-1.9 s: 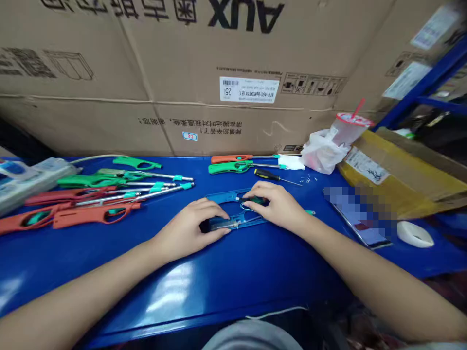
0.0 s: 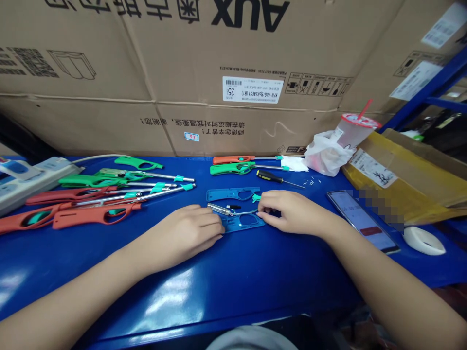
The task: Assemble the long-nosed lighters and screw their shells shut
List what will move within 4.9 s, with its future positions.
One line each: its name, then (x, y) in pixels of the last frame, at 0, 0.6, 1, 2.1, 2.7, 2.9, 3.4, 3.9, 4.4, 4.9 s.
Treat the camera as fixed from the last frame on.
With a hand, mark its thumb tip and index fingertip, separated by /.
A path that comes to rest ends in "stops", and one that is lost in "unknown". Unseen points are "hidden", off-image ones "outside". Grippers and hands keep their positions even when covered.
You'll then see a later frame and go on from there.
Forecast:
blue lighter shell half: (235, 224) (238, 229) (238, 233) (238, 233) (238, 233) (238, 233) (238, 233) (233, 235) stops
lighter gas tank and metal nozzle assembly: (254, 212) (250, 209) (257, 211) (255, 212) (257, 210) (258, 210) (241, 215) stops
green plastic trigger: (256, 197) (256, 197) (256, 197) (256, 197) (256, 197) (256, 197) (252, 192) (238, 219) (239, 223) (247, 228)
left hand: (222, 235)/(224, 237) (224, 242)/(226, 244) (220, 227)/(225, 224) (219, 225)/(221, 222) (220, 244)/(224, 228) (222, 242)/(227, 228) (216, 211)/(220, 208) (232, 222)/(235, 225) (232, 225)/(236, 230) (228, 242)/(232, 227)
right hand: (261, 214)/(264, 219) (254, 208)/(253, 214) (260, 199)/(259, 203) (253, 197)/(259, 202) (283, 185)/(260, 175) (270, 194)/(260, 196) (260, 196)/(261, 198) (247, 224)/(251, 227) (242, 230)/(237, 221) (252, 235)/(249, 228)

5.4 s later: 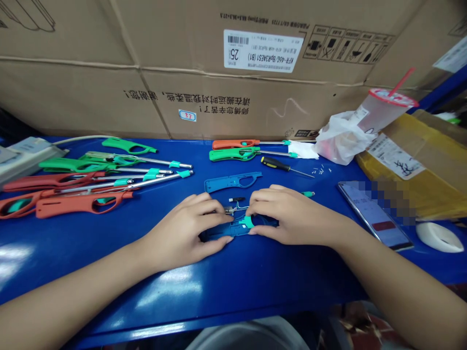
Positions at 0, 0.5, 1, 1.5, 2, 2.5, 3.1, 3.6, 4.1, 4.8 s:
lighter gas tank and metal nozzle assembly: (243, 208) (243, 208) (260, 206) (263, 203) (266, 206) (267, 217) (267, 223) stops
left hand: (229, 236)/(236, 225) (229, 236)/(236, 224) (228, 235)/(236, 224) (220, 212)/(220, 208) (215, 210)/(223, 206) (218, 219)/(228, 215) (219, 235)/(225, 229) (219, 235)/(223, 230) (219, 233)/(220, 230) (218, 233)/(217, 230)
right hand: (253, 231)/(252, 224) (251, 234)/(253, 224) (267, 213)/(271, 217) (282, 202)/(281, 199) (279, 209)/(279, 210) (281, 220)/(283, 220) (282, 227)/(282, 226) (284, 222)/(280, 229) (284, 220)/(287, 231) (283, 222)/(281, 233)

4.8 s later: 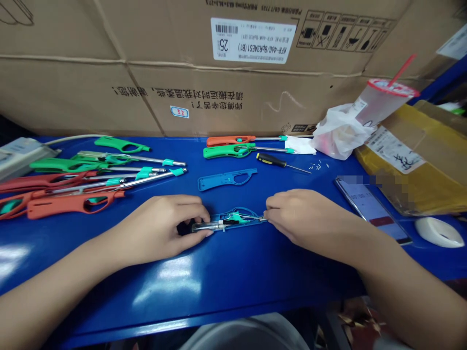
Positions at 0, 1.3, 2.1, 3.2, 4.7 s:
lighter gas tank and metal nozzle assembly: (256, 220) (248, 224) (259, 216) (248, 224) (245, 224)
green plastic trigger: (236, 217) (241, 214) (257, 198) hidden hidden
left hand: (209, 232)/(208, 228) (228, 223)/(232, 219) (227, 220)/(226, 222) (230, 222)/(234, 211) (225, 221)/(229, 216)
right hand: (276, 219)/(275, 230) (250, 220)/(251, 222) (265, 197)/(269, 203) (237, 213)/(237, 215) (251, 222)/(253, 230)

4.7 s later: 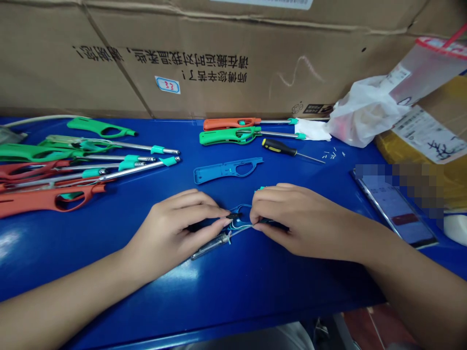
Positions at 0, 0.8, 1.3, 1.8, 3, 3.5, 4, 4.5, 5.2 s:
blue lighter shell half: (233, 218) (234, 219) (233, 222) (230, 225) (229, 228) (228, 229) (228, 231) stops
lighter gas tank and metal nozzle assembly: (251, 226) (256, 226) (245, 237) stops
green plastic trigger: hidden (258, 192) (264, 195) (246, 217) (241, 216) (240, 217) (241, 223) (242, 226) (244, 227)
left hand: (227, 224)/(231, 218) (226, 222)/(233, 217) (225, 221)/(235, 214) (226, 222)/(235, 218) (225, 222)/(239, 216) (225, 225)/(236, 221) (222, 226)/(234, 224) (222, 229)/(233, 227) (224, 230)/(236, 228)
right hand: (258, 223)/(260, 232) (264, 223)/(262, 232) (268, 200)/(262, 194) (255, 222)/(244, 218) (240, 224)/(235, 217) (239, 225)/(233, 218) (239, 222)/(239, 220) (240, 221)/(238, 223) (242, 224)/(241, 226)

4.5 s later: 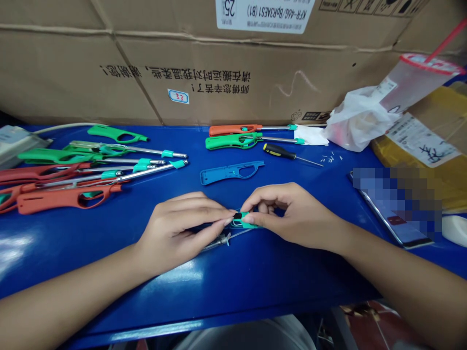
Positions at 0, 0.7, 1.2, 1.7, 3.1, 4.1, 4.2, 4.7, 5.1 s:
left hand: (228, 222)/(238, 220) (230, 223)/(241, 221) (228, 221)/(239, 220) (232, 220)/(247, 211) (222, 222)/(243, 216) (228, 225)/(237, 223) stops

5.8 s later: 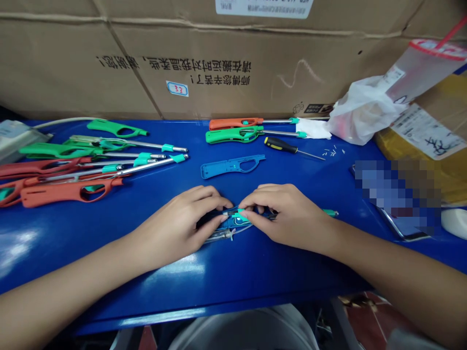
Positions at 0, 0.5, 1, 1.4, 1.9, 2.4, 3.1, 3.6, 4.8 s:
blue lighter shell half: (231, 220) (229, 218) (231, 213) (229, 215) (222, 210) (222, 209) (222, 209) (221, 210) (226, 211)
lighter gas tank and metal nozzle assembly: (250, 225) (248, 223) (250, 217) (251, 215) (253, 208) (254, 205) (252, 209) (253, 210) (261, 211)
green plastic trigger: (241, 215) (236, 216) (238, 220) (237, 219) (230, 211) (230, 208) (229, 208) (229, 209) (242, 207)
left hand: (228, 216)/(235, 210) (225, 221)/(237, 211) (229, 220)/(235, 214) (230, 223)/(234, 213) (229, 212)/(234, 198) (229, 210)/(233, 198) (230, 210)/(234, 198) (231, 211)/(234, 198) (224, 221)/(219, 213)
right hand: (245, 211)/(238, 215) (241, 214)/(241, 214) (242, 224)/(237, 210) (244, 220)/(242, 218) (262, 210)/(262, 207) (270, 200)/(264, 211) (271, 207)/(261, 214) (275, 209)/(264, 217) (266, 207)/(266, 212)

